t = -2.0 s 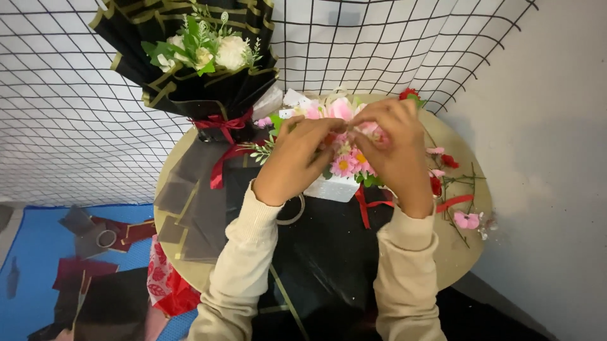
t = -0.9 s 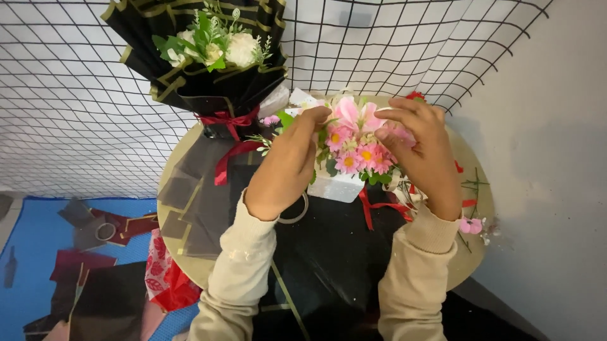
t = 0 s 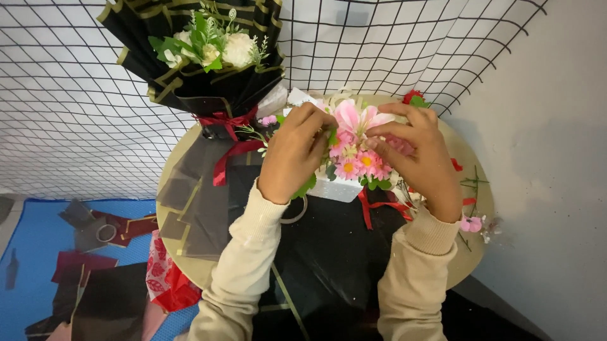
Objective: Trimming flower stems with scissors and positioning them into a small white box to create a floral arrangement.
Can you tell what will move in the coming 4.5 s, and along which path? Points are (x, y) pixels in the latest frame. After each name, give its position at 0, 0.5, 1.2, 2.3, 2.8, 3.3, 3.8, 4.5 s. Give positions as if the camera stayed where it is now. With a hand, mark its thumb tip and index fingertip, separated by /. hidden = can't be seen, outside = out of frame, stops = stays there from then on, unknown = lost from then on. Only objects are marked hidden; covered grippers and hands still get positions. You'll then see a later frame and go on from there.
left hand: (323, 132)/(334, 127) (320, 126)/(329, 110) (334, 135)/(327, 116) (332, 128)/(335, 110) (339, 127)/(332, 98) (333, 125)/(316, 117) (311, 130)/(322, 122) (325, 145)/(328, 125)
right hand: (367, 143)/(367, 137) (370, 140)/(369, 135) (371, 140)/(369, 135) (374, 141)/(373, 137) (374, 141)/(370, 135) (373, 143)/(372, 137) (380, 137)/(379, 122) (391, 131)/(386, 130)

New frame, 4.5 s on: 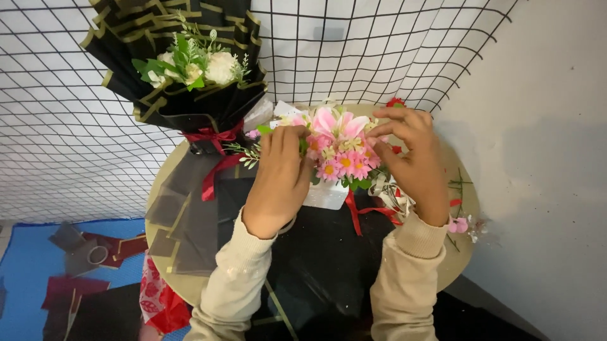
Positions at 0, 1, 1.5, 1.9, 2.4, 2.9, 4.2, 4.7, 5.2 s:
left hand: (308, 156)/(310, 137) (326, 154)/(329, 146) (326, 152)/(327, 146) (329, 153)/(329, 148) (327, 154)/(328, 148) (328, 155)/(329, 150) (343, 165)/(352, 142) (346, 157)/(346, 148) (347, 156)/(345, 152)
right hand: (371, 140)/(365, 139) (363, 143)/(363, 142) (368, 150)/(363, 143) (361, 147)/(360, 144) (376, 145)/(369, 141) (362, 146)/(360, 142) (359, 150)/(359, 146) (356, 152)/(355, 150) (355, 157)/(353, 151)

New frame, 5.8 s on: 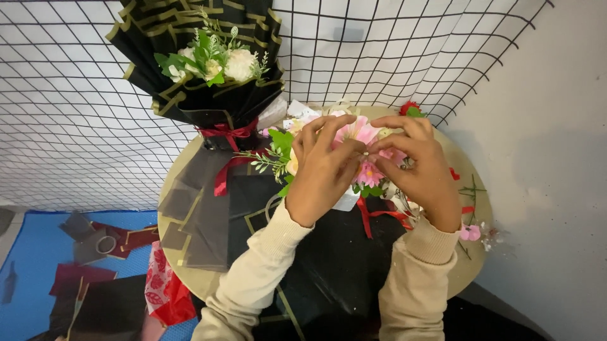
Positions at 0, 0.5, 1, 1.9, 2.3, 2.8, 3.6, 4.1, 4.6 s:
left hand: (359, 158)/(361, 153) (361, 157)/(362, 155) (360, 158)/(366, 155) (361, 158)/(364, 155) (359, 156)/(363, 156) (360, 156)/(361, 156) (360, 153)/(359, 153) (360, 154)/(360, 153) (343, 152)/(348, 122)
right hand: (371, 158)/(368, 155) (368, 160)/(370, 153) (367, 161)/(368, 151) (367, 158)/(368, 150) (365, 159)/(367, 152) (366, 162)/(367, 155) (367, 161)/(368, 156) (369, 156)/(368, 154) (378, 155)/(380, 152)

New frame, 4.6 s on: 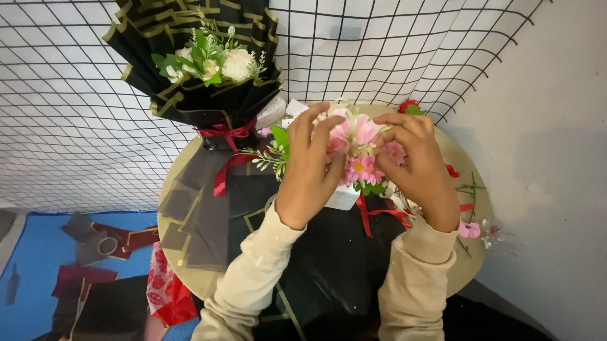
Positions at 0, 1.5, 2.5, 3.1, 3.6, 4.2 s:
left hand: (341, 151)/(345, 121) (336, 162)/(343, 138) (343, 166)/(354, 149) (352, 168)/(356, 148) stops
right hand: (376, 154)/(379, 150) (367, 149)/(350, 142) (357, 148)/(359, 144) stops

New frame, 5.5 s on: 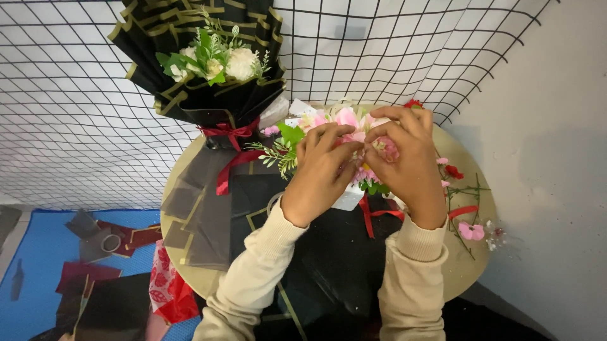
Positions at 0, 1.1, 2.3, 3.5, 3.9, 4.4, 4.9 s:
left hand: (355, 165)/(363, 151) (353, 164)/(361, 146) (353, 162)/(354, 138) (340, 157)/(349, 142) (343, 158)/(353, 145) (344, 159)/(354, 145) (342, 154)/(346, 148)
right hand: (367, 148)/(369, 143) (364, 145)/(366, 143) (359, 146)/(358, 137) (354, 148)/(357, 143) (360, 151)/(360, 144) (358, 145)/(356, 140) (358, 145)/(356, 143)

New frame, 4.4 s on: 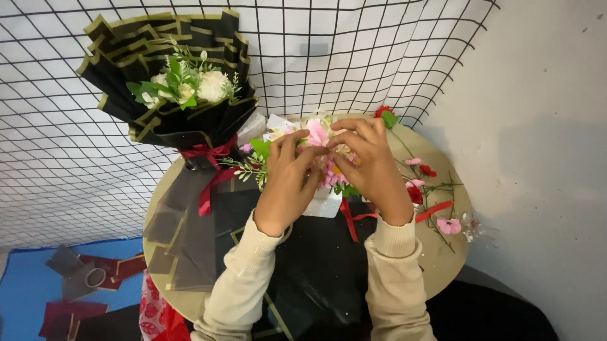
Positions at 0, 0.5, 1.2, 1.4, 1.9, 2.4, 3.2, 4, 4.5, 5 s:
left hand: (318, 169)/(326, 154) (315, 164)/(318, 157) (316, 161)/(320, 155) (314, 161)/(319, 155) (316, 175)/(318, 159) (317, 176)/(316, 161) (318, 181)/(314, 162) (325, 187)/(314, 158) (323, 181)/(312, 157) (324, 178)/(313, 155)
right hand: (330, 154)/(326, 149) (330, 154)/(327, 152) (342, 165)/(338, 164) (344, 167)/(340, 165) (344, 170)/(339, 166) (343, 173)/(334, 163) (341, 185)/(337, 176) (339, 186)/(339, 173) (341, 175)/(338, 164) (332, 170)/(324, 174)

